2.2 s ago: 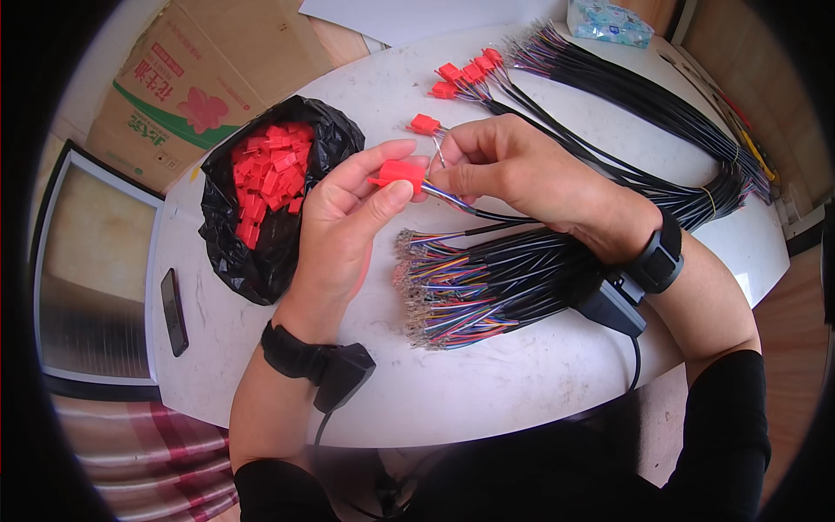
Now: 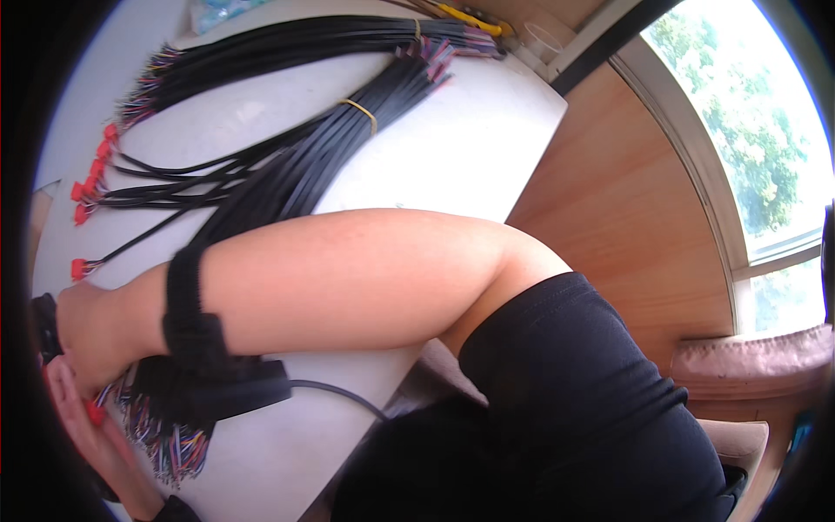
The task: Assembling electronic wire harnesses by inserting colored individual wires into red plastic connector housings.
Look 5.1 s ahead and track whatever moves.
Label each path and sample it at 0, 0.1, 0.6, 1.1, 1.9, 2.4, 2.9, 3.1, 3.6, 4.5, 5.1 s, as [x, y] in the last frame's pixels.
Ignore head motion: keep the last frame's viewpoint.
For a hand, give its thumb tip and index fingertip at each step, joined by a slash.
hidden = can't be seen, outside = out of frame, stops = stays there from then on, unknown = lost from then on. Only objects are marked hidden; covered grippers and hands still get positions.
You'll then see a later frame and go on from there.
red connector housing: hidden [99, 407] [101, 384] [98, 384] [98, 384] [82, 369] [89, 365] [94, 364] [91, 363] [86, 362] [77, 362]
black cable with colored wires: hidden hidden [130, 352] [129, 357] [102, 369] [113, 352] [130, 345] [135, 345] [132, 349] [129, 348] [117, 352]
right hand: [98, 399]/[99, 367] [95, 391]/[99, 367] [93, 379]/[96, 361] [85, 364]/[91, 360] [92, 364]/[94, 350] [80, 351]/[86, 343] [88, 344]/[95, 337] [93, 344]/[100, 335] [98, 348]/[106, 336] [88, 345]/[97, 334] [82, 355]/[94, 349]

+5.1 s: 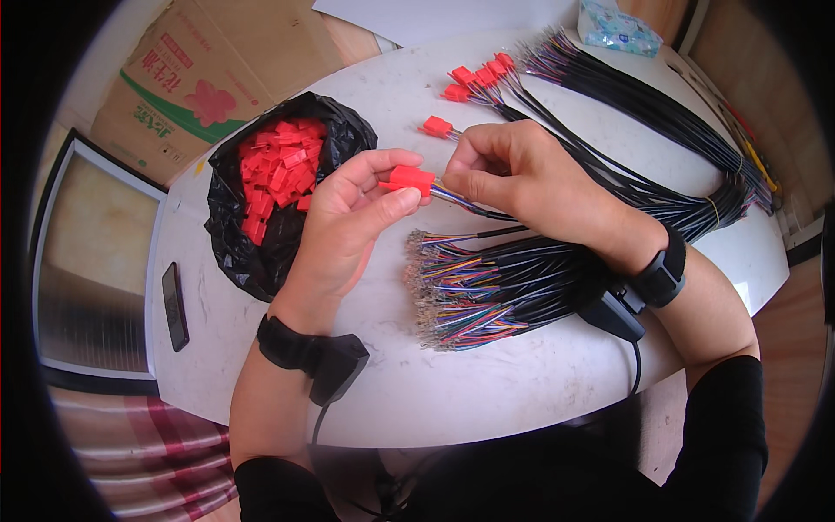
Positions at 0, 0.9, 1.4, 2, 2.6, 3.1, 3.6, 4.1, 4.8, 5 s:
red connector housing: [411, 181] [411, 180] [417, 187] [410, 126] [439, 120] stops
black cable with colored wires: [500, 217] [502, 216] [495, 222] [502, 152] [513, 133] [474, 145] stops
black cable with colored wires: [496, 232] [496, 232] [496, 232] [496, 232] [496, 232] [490, 222] [470, 188] [488, 194] stops
left hand: [414, 194]/[417, 157] [415, 193]/[417, 154] [421, 203]/[428, 162] [398, 173]/[398, 146] [400, 179]/[411, 169] [410, 184]/[421, 183] [388, 166]/[412, 161] [426, 192]/[428, 165] [417, 195]/[415, 179] [422, 199]/[419, 189]
right hand: [454, 184]/[464, 193] [456, 184]/[464, 191] [453, 192]/[462, 196] [517, 156]/[515, 143] [536, 136]/[536, 140] [511, 227]/[511, 215] [476, 202]/[476, 200] [488, 195]/[489, 211] [486, 188]/[487, 205] [482, 189]/[486, 204]

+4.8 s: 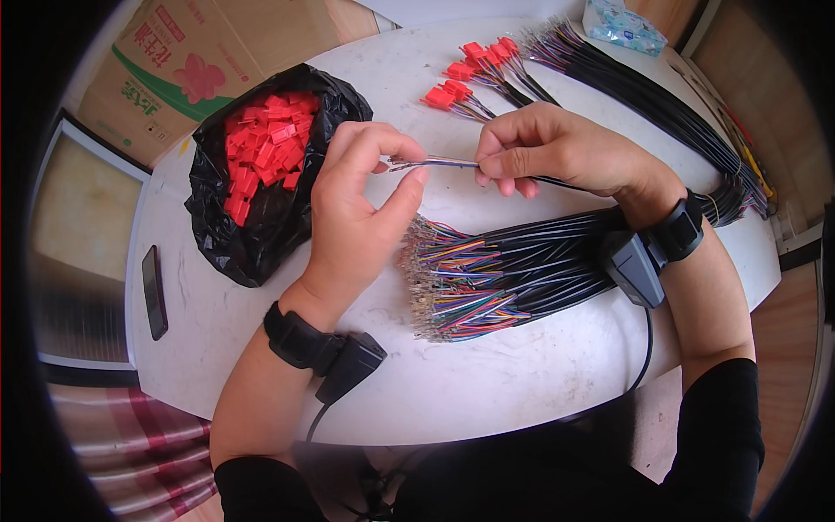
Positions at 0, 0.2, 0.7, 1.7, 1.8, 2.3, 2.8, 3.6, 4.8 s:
black cable with colored wires: [493, 167] [492, 168] [493, 169] [494, 173] [494, 174] [493, 183] [492, 189] [490, 202] [491, 202]
left hand: [415, 173]/[414, 154] [420, 177]/[418, 166] [417, 177]/[418, 161] [428, 175]/[425, 168] [429, 175]/[425, 167] [433, 185]/[437, 174] [438, 188]/[441, 172] [444, 206]/[455, 190] [429, 210]/[455, 192]
right hand: [490, 169]/[489, 187] [486, 169]/[488, 186] [486, 171]/[487, 185] [485, 173]/[490, 193] [485, 173]/[490, 193] [491, 183]/[489, 203] [489, 190]/[489, 206] [493, 202]/[492, 218] [491, 202]/[490, 217]

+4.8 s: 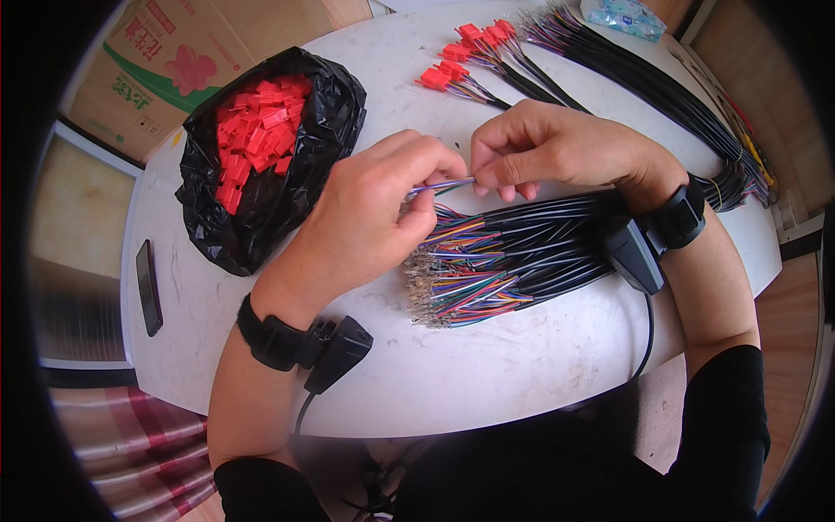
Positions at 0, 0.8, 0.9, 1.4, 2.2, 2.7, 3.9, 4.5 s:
black cable with colored wires: [491, 180] [486, 157] [485, 158] [473, 166] [478, 172] [468, 159] [482, 168] [476, 161]
left hand: [425, 190]/[452, 171] [417, 153]/[428, 136] [419, 150]/[430, 136] [417, 155]/[425, 121] [405, 136]/[409, 129] [408, 135]/[416, 121] [404, 126]/[404, 131] [375, 108]/[370, 117]
right hand: [490, 181]/[490, 197] [485, 159]/[462, 153] [481, 158]/[458, 151] [453, 166]/[454, 176] [454, 168]/[453, 167] [439, 160]/[446, 167] [445, 133]/[451, 144] [454, 133]/[459, 139]

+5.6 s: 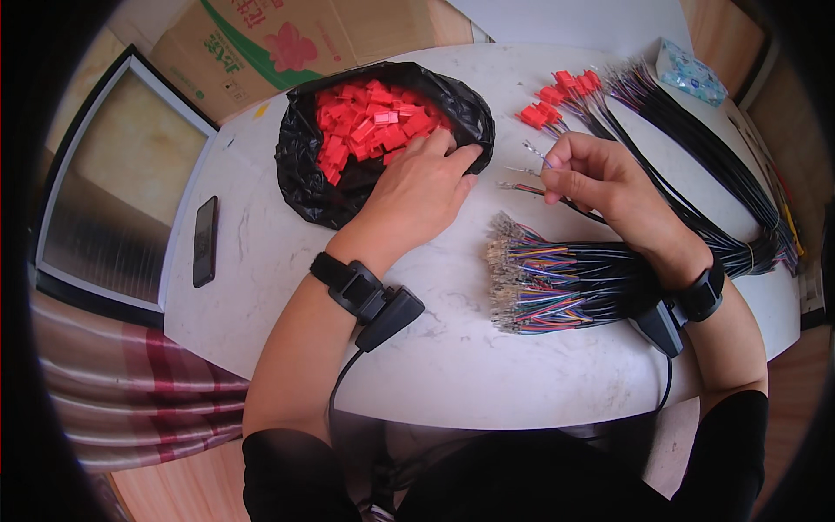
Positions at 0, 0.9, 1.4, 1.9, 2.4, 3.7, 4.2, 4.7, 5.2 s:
red connector housing: hidden [390, 147] [467, 136] [484, 142] [497, 150] stops
left hand: [470, 175]/[470, 146] [391, 158]/[388, 138] [465, 149]/[465, 122] [493, 150]/[489, 122] [485, 138]/[491, 131] [503, 151]/[500, 129] [508, 154]/[502, 134] stops

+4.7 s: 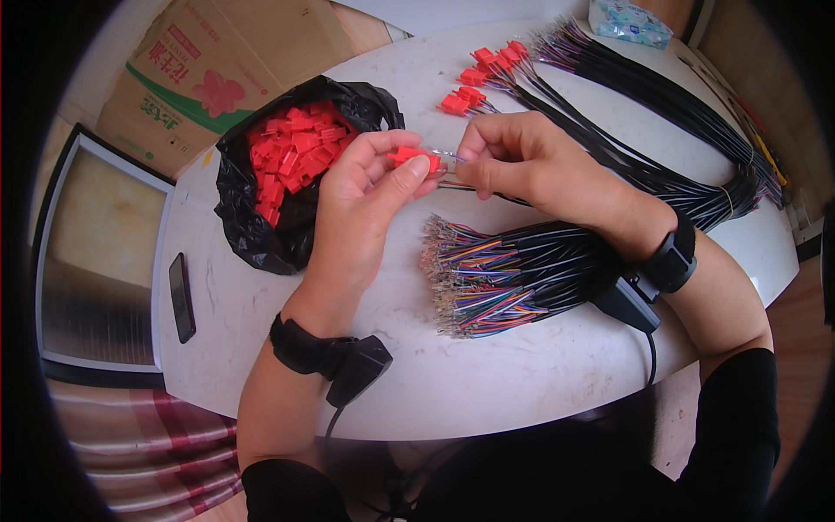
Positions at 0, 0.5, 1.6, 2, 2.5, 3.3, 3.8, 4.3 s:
red connector housing: [416, 161] [413, 158] [414, 158] [419, 158] [402, 148] [403, 149] [412, 152] [424, 160]
left hand: [422, 159]/[419, 139] [417, 155]/[415, 141] [417, 155]/[416, 140] [425, 156]/[421, 135] [402, 146]/[403, 130] [399, 148]/[404, 129] [405, 151]/[412, 130] [429, 161]/[427, 136]
right hand: [460, 174]/[469, 179] [462, 175]/[471, 175] [461, 174]/[472, 174] [460, 171]/[473, 183] [461, 162]/[482, 178] [467, 153]/[482, 170] [462, 157]/[475, 175] [459, 168]/[468, 180]

